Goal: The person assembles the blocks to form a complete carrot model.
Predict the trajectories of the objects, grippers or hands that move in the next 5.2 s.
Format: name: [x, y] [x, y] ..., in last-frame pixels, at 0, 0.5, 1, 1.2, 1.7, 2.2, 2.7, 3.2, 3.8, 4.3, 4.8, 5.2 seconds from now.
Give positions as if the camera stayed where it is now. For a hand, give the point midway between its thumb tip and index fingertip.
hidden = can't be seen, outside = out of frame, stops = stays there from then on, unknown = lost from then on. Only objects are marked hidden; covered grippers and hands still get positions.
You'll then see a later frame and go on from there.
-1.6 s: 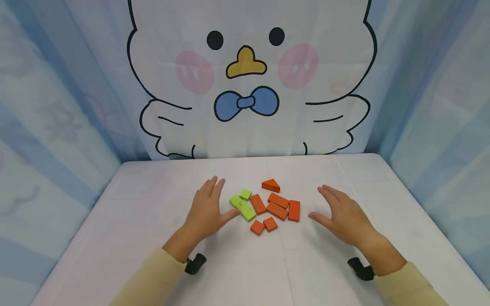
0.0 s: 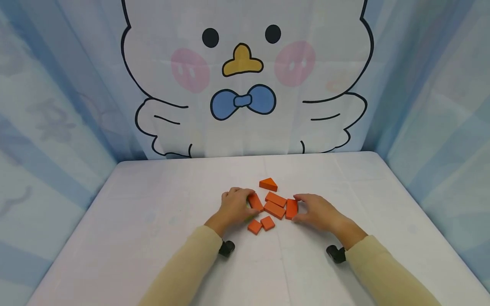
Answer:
orange rectangular block: [292, 209] [302, 215] [316, 223] [318, 227] [322, 230] [330, 231] [340, 232] stops
orange rectangular block: [256, 202] [258, 201] [286, 215] [296, 220] [309, 230] [320, 230] [330, 232] stops
orange rectangular block: [274, 210] [274, 210] [274, 210] [274, 210] [274, 210] [274, 210] [274, 210] [274, 210] [274, 210] [277, 211] [279, 212] [287, 219]
left hand: [259, 202] [262, 201] [288, 214] [298, 219] [311, 229] [321, 230] [331, 233] [312, 217] [274, 209] [275, 205] [278, 211] [288, 217]
right hand: [294, 207] [304, 211] [316, 220] [319, 223] [323, 227] [330, 228] [339, 229] stops

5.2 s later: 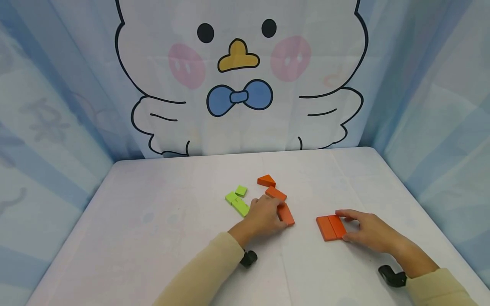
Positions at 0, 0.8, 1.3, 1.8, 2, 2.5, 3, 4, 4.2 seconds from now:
orange rectangular block: [286, 214] [310, 228] [316, 230] stops
green rectangular block: [241, 207] [241, 207] [241, 207] [241, 207] [241, 207] [242, 208] [243, 208] [276, 204] [293, 206]
left hand: [286, 213] [310, 227] [317, 228] [316, 224] [304, 217] [263, 207] [244, 205] [274, 203] [290, 204]

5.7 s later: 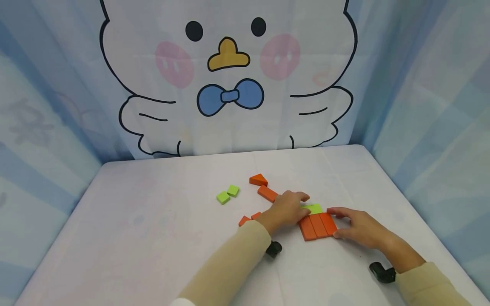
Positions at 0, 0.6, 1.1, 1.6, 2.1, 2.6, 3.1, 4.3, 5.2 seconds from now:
green square block: [223, 197] [223, 197] [223, 197] [226, 198] [227, 203] [228, 204] [253, 197] [291, 201] [295, 203]
left hand: [310, 204] [260, 190] [223, 193] [225, 195] [228, 200] [232, 201] [256, 195] [294, 199] [294, 198]

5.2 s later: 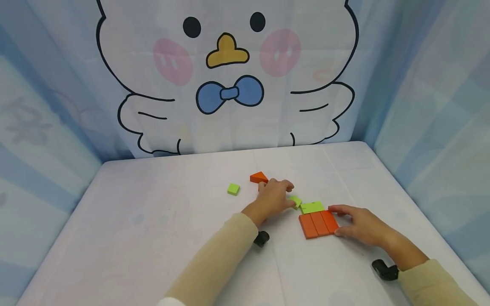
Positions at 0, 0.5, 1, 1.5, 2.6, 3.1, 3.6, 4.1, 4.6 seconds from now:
green square block: [234, 189] [234, 189] [234, 189] [235, 189] [274, 179] [304, 189] [316, 192] [318, 192] [322, 196]
left hand: [295, 196] [267, 184] [234, 186] [233, 185] [272, 176] [302, 185] [314, 188] [315, 189] [319, 191]

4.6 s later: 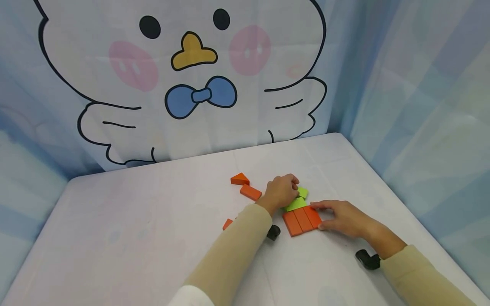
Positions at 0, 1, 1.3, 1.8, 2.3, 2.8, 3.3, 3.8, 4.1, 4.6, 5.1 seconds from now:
orange square block: [242, 220] [242, 220] [242, 220] [242, 220] [246, 222] [252, 232] [264, 244] [266, 244] [282, 250] [308, 243] [314, 235]
left hand: [299, 188] [260, 186] [245, 194] [243, 214] [245, 220] [255, 228] [265, 239] [266, 240] [282, 246] [307, 239] [313, 230]

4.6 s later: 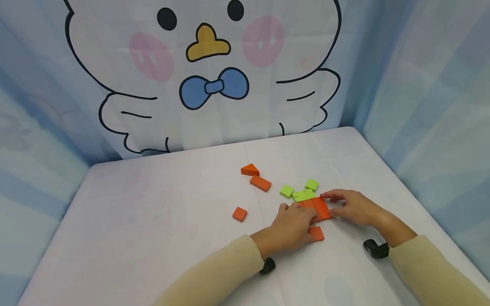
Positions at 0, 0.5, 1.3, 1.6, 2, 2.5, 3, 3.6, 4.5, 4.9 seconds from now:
orange square block: [316, 234] [322, 227] stops
orange square block: [240, 214] [240, 214] [240, 214] [240, 214] [239, 214] [237, 214] [238, 216] [241, 219] [292, 240] [303, 237]
left hand: [316, 230] [322, 221] [322, 219] [313, 212] [273, 203] [244, 209] [241, 213] [241, 214] [291, 236] [304, 234]

